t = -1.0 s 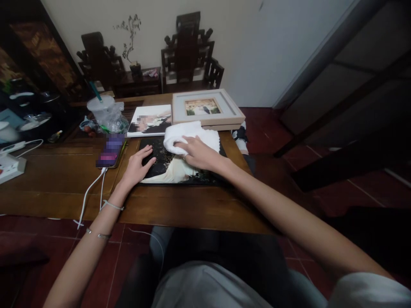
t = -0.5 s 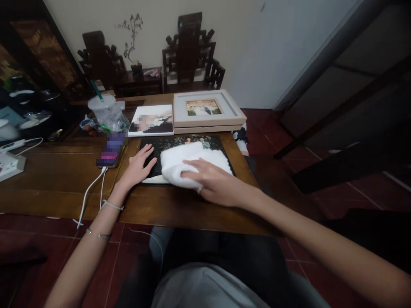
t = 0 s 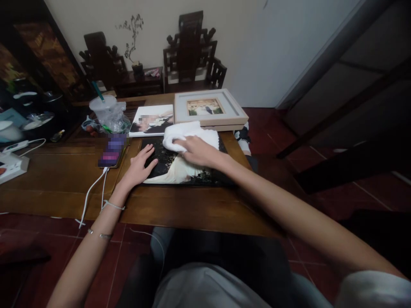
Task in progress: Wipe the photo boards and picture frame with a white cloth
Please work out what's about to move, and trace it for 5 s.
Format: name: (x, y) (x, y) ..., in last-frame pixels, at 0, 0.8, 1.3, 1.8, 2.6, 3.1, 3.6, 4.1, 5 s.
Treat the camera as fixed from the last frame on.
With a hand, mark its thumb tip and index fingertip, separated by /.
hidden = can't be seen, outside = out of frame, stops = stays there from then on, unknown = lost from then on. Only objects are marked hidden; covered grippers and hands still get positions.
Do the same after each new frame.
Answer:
white cloth: (189, 137) (183, 136) (190, 183) (179, 138) (188, 160) (163, 159) (196, 151) (201, 157) (209, 169)
left hand: (157, 160)/(156, 148) (153, 158)/(156, 148) (153, 158)/(157, 149) (152, 158)/(157, 148) (152, 158)/(157, 149) (135, 145)/(142, 136) (154, 157)/(156, 149) (155, 160)/(157, 153) (158, 159)/(157, 151)
right hand: (185, 152)/(172, 147) (178, 149)/(165, 144) (194, 213)/(169, 202) (174, 151)/(162, 148) (194, 179)/(175, 173) (164, 180)/(148, 175) (194, 166)/(181, 162) unknown

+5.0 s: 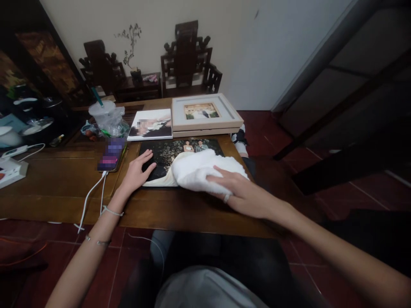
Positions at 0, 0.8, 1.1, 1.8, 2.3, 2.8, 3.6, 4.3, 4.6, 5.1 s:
white cloth: (207, 172) (216, 155) (220, 187) (209, 141) (217, 181) (207, 139) (204, 153) (204, 184) (200, 159) (198, 151)
right hand: (216, 192)/(198, 187) (217, 170)/(204, 167) (241, 208)/(215, 203) (213, 157)/(199, 152) (237, 208)/(208, 200) (206, 153)/(193, 149) (201, 161)/(190, 158) (214, 215)/(188, 205) (196, 166)/(184, 161) (199, 172)/(182, 166)

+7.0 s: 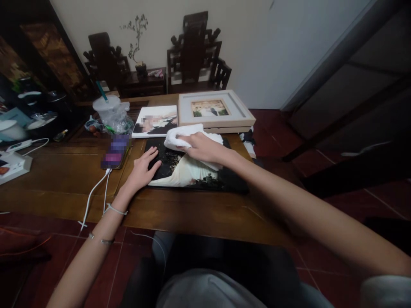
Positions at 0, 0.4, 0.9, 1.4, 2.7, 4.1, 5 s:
white cloth: (191, 139) (194, 162) (195, 147) (170, 172) (215, 143) (220, 136) (216, 145)
left hand: (161, 161)/(161, 151) (156, 159)/(160, 150) (155, 160)/(160, 151) (137, 146)/(151, 141) (159, 161)/(161, 153) stops
right hand: (185, 148)/(176, 150) (191, 183)/(174, 173) (187, 160)/(177, 156) (175, 196)/(156, 191) (208, 145)/(203, 149) (216, 138)/(212, 140) (216, 162)/(198, 156)

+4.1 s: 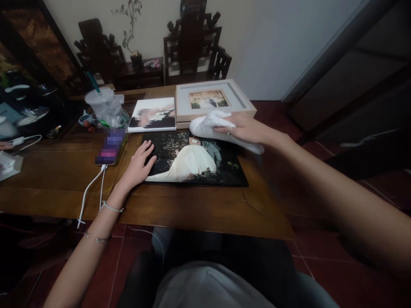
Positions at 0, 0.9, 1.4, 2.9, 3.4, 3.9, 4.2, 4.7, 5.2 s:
white cloth: (218, 128) (214, 138) (223, 179) (202, 150) (199, 156) (191, 148) (186, 134) (194, 180) (182, 131)
right hand: (214, 130)/(210, 133) (214, 156)/(196, 151) (227, 211)/(202, 201) (205, 171)/(184, 166) (199, 182)/(179, 173) (191, 168)/(173, 162) (182, 152)/(168, 145) (195, 210)/(172, 200) (173, 142)/(164, 140)

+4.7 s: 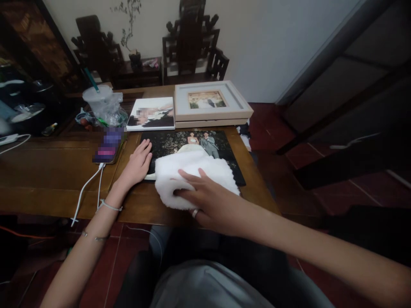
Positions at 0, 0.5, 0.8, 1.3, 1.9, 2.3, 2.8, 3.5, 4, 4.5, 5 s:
white cloth: (193, 178) (181, 130) (186, 155) (190, 149) (172, 171) (199, 146) (167, 131) (222, 166) (215, 138) (219, 138) (217, 166)
left hand: (151, 154)/(154, 144) (151, 155)/(154, 143) (150, 155)/(154, 143) (150, 155)/(154, 144) (137, 142)/(145, 133) (152, 150)/(154, 142) (155, 155)/(157, 146) stops
right hand: (194, 208)/(171, 198) (172, 141)/(163, 139) (183, 179)/(166, 169) (194, 168)/(174, 164) (181, 200)/(160, 197) (196, 163)/(181, 161) (156, 139)/(150, 137) (226, 192)/(204, 182) (213, 149)/(204, 148) (216, 152)/(206, 153) (228, 190)/(204, 185)

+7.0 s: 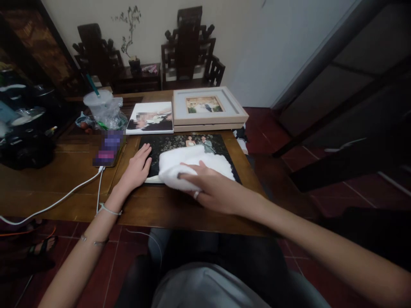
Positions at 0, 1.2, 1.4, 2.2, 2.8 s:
white cloth: (192, 168) (182, 143) (179, 134) (192, 147) (169, 170)
left hand: (151, 158)/(154, 148) (151, 158)/(153, 148) (151, 158)/(154, 148) (150, 158)/(155, 148) (136, 148)/(145, 136)
right hand: (192, 190)/(175, 184) (172, 158)/(162, 153) (171, 149)/(160, 143) (187, 162)/(173, 159) (176, 195)/(154, 195)

